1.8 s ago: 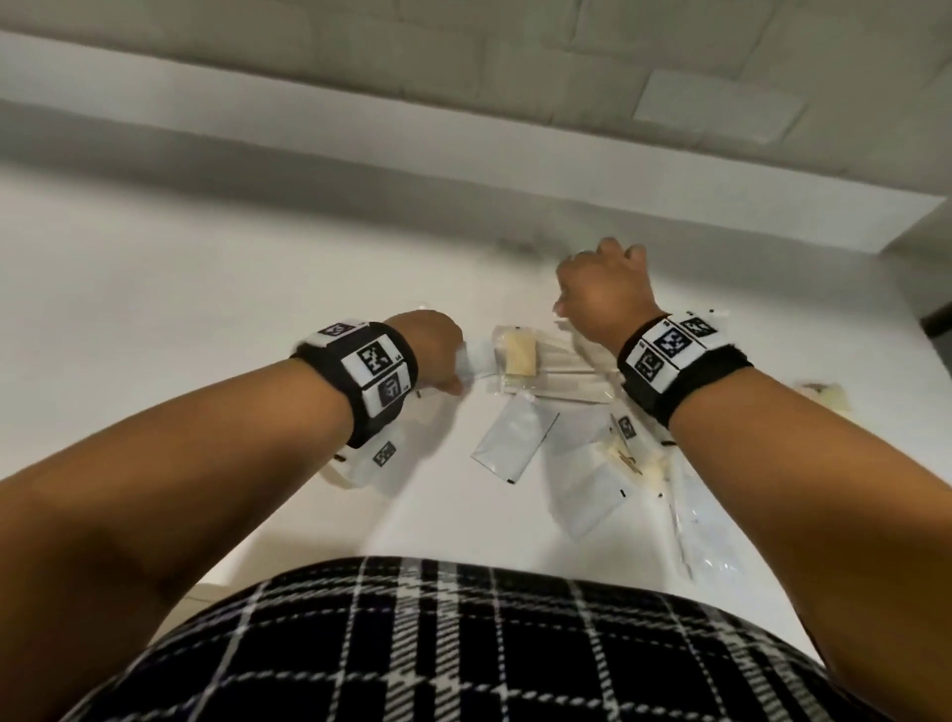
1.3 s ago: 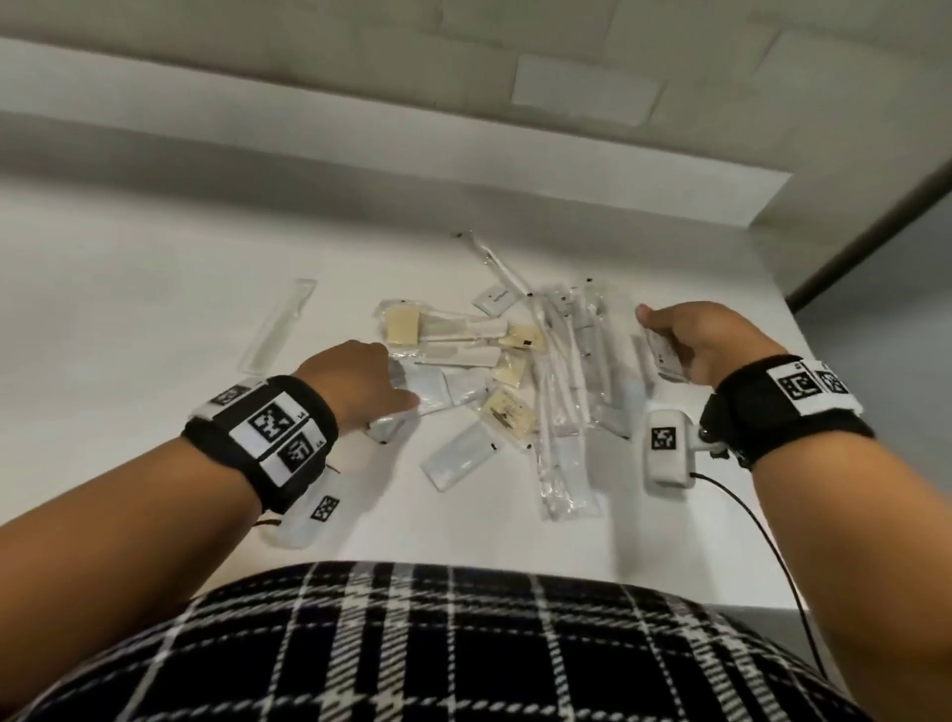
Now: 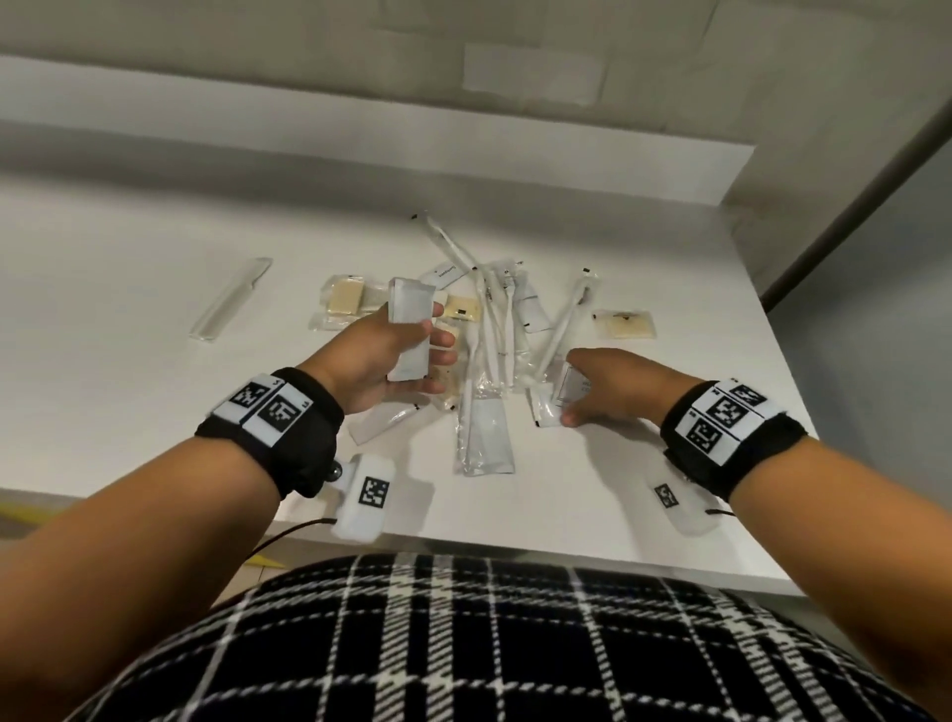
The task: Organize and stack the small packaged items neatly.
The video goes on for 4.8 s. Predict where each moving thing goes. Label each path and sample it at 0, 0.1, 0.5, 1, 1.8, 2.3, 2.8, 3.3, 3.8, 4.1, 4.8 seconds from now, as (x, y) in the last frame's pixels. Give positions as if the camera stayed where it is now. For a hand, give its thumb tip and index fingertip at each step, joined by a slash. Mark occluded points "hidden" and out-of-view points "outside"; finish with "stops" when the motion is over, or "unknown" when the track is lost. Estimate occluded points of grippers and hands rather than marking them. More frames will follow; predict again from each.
stack of white sachets with bordered labels: (411, 327) (417, 323) (459, 315) (474, 364) (387, 310) (370, 264) (359, 229) (358, 213) (390, 224) (361, 214) (396, 205)
left hand: (440, 325)/(442, 315) (444, 330)/(447, 315) (455, 270)/(493, 292) (484, 405)/(476, 365) (402, 278)/(433, 294) (402, 277)/(418, 260) (378, 280)/(389, 248) (370, 217)/(390, 214) (389, 228)/(405, 222) (368, 203)/(370, 199) (391, 230)/(402, 203)
right hand: (563, 418)/(569, 372) (576, 410)/(583, 380) (448, 305)/(460, 315) (474, 454)/(497, 402) (481, 275)/(460, 259) (468, 264)/(442, 234) (400, 267)/(419, 173) (412, 214)/(418, 201) (395, 232)/(393, 208) (409, 235)/(382, 197) (406, 202)/(406, 180)

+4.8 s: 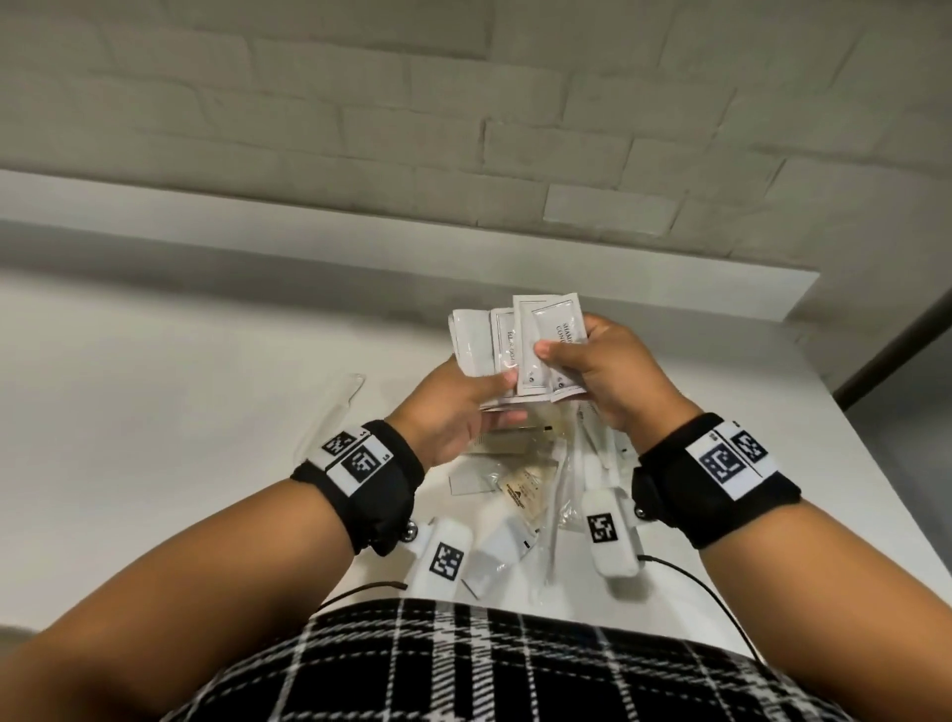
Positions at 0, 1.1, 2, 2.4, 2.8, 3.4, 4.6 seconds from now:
stack of white sachets with bordered labels: (524, 348) (559, 367) (583, 368) (549, 350) (587, 363) (550, 355) (517, 363)
left hand: (519, 373)/(525, 344) (491, 345)/(503, 339) (465, 332)/(462, 318) (526, 323)/(533, 315) (496, 357)/(492, 343) (524, 335)/(510, 298) (532, 366)/(542, 368)
right hand: (537, 349)/(535, 326) (545, 382)/(545, 356) (571, 381)/(576, 371) (523, 342)/(529, 323) (566, 358)/(567, 338) (530, 386)/(512, 340) (493, 424)/(510, 262)

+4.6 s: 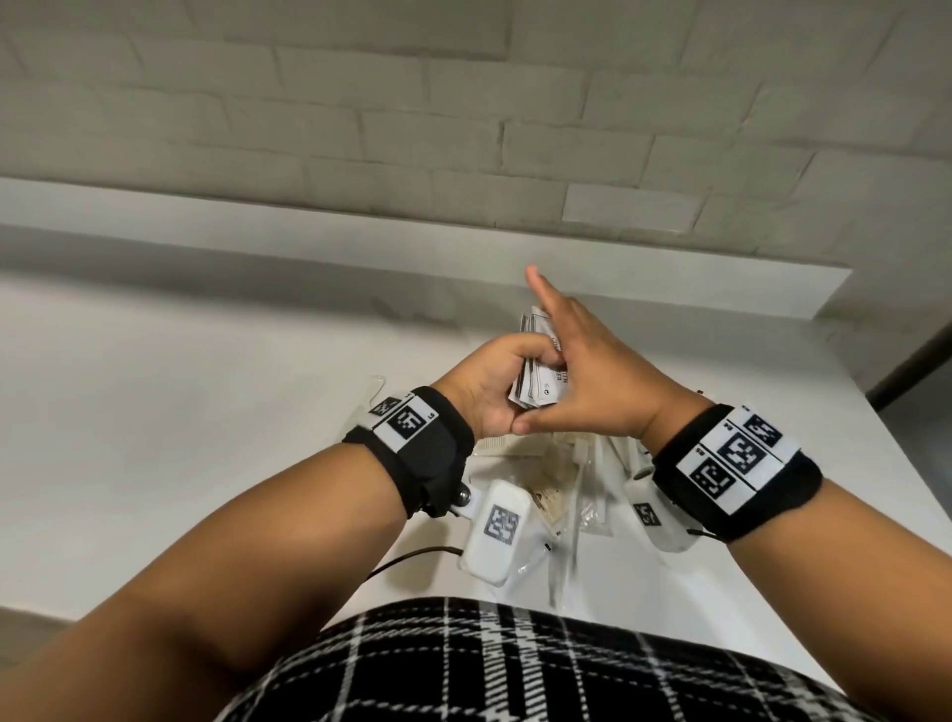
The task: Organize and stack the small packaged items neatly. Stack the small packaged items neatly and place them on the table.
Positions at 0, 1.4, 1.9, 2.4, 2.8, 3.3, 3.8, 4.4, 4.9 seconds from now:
stack of white sachets with bordered labels: (538, 365) (484, 367) (437, 341) (449, 352) (447, 352) (449, 288) (449, 282) stops
left hand: (553, 368)/(564, 370) (476, 332)/(478, 341) (428, 319)/(417, 327) (426, 359)/(427, 338) (424, 360)/(427, 334) (425, 297)/(427, 277) (431, 298)/(423, 264) (503, 422)/(506, 407) (509, 485)/(492, 466)
right hand: (515, 426)/(532, 264) (481, 354)/(478, 355) (434, 325)/(437, 326) (443, 346)/(451, 327) (458, 368)/(445, 336) (460, 301)/(456, 274) (458, 297)/(461, 267) (565, 430)/(564, 398) (589, 420)/(550, 399)

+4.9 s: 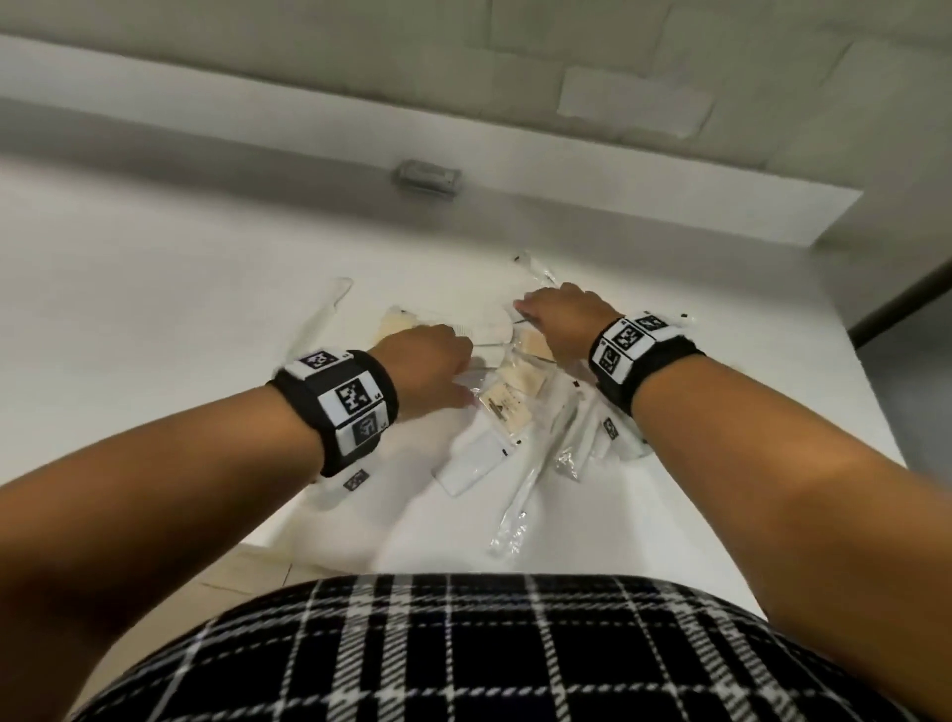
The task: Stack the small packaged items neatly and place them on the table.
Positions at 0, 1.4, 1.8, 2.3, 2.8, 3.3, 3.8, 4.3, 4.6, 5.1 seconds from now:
stack of small plain white sachets: hidden (485, 421) (532, 384) (475, 314) (446, 274) (318, 287) (433, 326) (432, 320) (439, 296) (584, 292)
wrapped white comb: (320, 316) (320, 316) (320, 316) (320, 316) (327, 306) (334, 296) hidden hidden hidden hidden
white comb in clear wrapper: (453, 353) (453, 353) (451, 340) (448, 325) (445, 309) (429, 318) stops
left hand: (472, 392)/(457, 374) (482, 443)/(466, 427) (537, 396)/(525, 352) (465, 333)/(461, 318) (451, 282)/(430, 269) (333, 313)/(305, 324) (422, 331)/(441, 302) (430, 335)/(421, 313) (433, 313)/(421, 286) (576, 247)/(603, 269)
right hand: (561, 334)/(524, 312) (707, 403)/(688, 386) (684, 387)/(698, 386) (680, 356)/(659, 341) (652, 367)/(636, 353) (640, 376)/(634, 360) (575, 397)/(560, 388) (591, 416)/(579, 398) (617, 348)/(623, 338) (601, 300)/(604, 287)

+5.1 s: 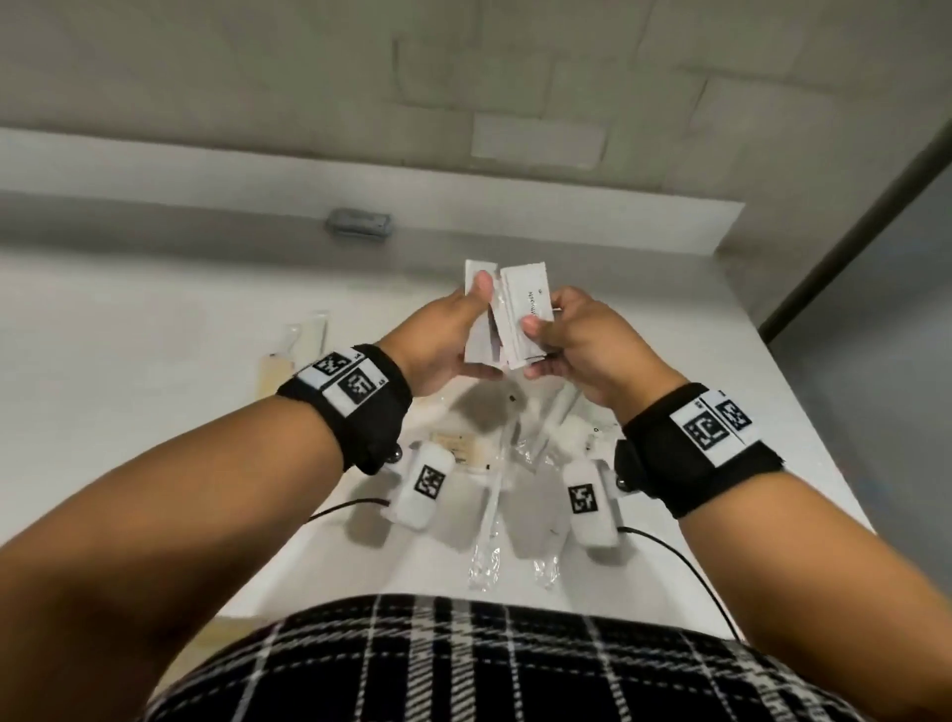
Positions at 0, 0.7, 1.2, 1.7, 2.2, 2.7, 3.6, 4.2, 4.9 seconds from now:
stack of small plain white sachets: (506, 314) (440, 285) (438, 257) (431, 260) (433, 278) (404, 238) (466, 245) (464, 254) (446, 274)
left hand: (490, 274)/(521, 292) (455, 297)/(467, 272) (467, 291)/(470, 286) (458, 302)/(463, 289) (446, 281)/(462, 282) (429, 255)/(424, 240) (433, 219)/(465, 273) (436, 259)/(430, 236) (422, 279)/(410, 250)
right hand: (521, 319)/(523, 308) (550, 251)/(559, 248) (481, 293)/(492, 294) (460, 300)/(477, 289) (473, 272)/(465, 249) (479, 267)/(474, 227) (461, 246)/(458, 238) (458, 250)/(449, 233) (428, 275)/(416, 257)

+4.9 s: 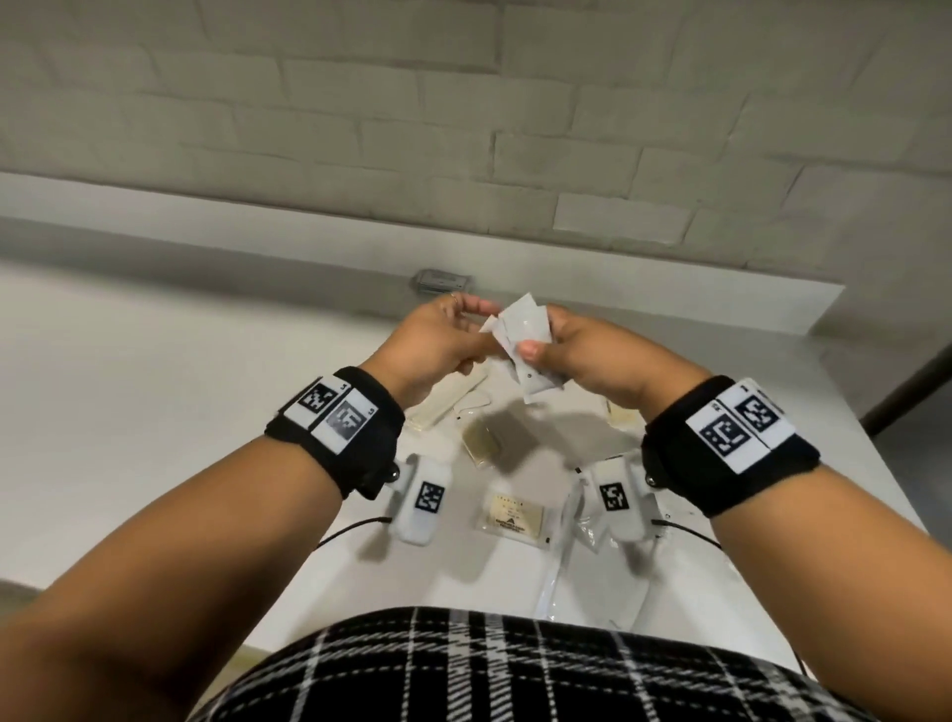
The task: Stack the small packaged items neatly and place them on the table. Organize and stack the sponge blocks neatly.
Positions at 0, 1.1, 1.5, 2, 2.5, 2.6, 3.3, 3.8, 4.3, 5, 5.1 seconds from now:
stack of small plain white sachets: (525, 344) (488, 341) (445, 311) (445, 329) (430, 327) (429, 329) (425, 302) (426, 300) (429, 289) (415, 305) (415, 305)
left hand: (501, 346)/(493, 318) (510, 331)/(519, 334) (470, 287)/(479, 286) (390, 296)/(391, 296) (416, 339)/(423, 319) (418, 342)/(423, 323) (420, 323)/(425, 307) (421, 314)/(430, 301) (425, 310)/(420, 278) (360, 446)/(369, 419) (357, 452)/(376, 419)
right hand: (508, 345)/(497, 325) (476, 395)/(479, 262) (463, 327)/(464, 338) (461, 345)/(472, 345) (432, 340)/(450, 345) (431, 339)/(447, 343) (438, 332)/(447, 317) (446, 317)/(453, 311) (441, 319)/(462, 281) (471, 451)/(500, 431) (486, 447)/(506, 432)

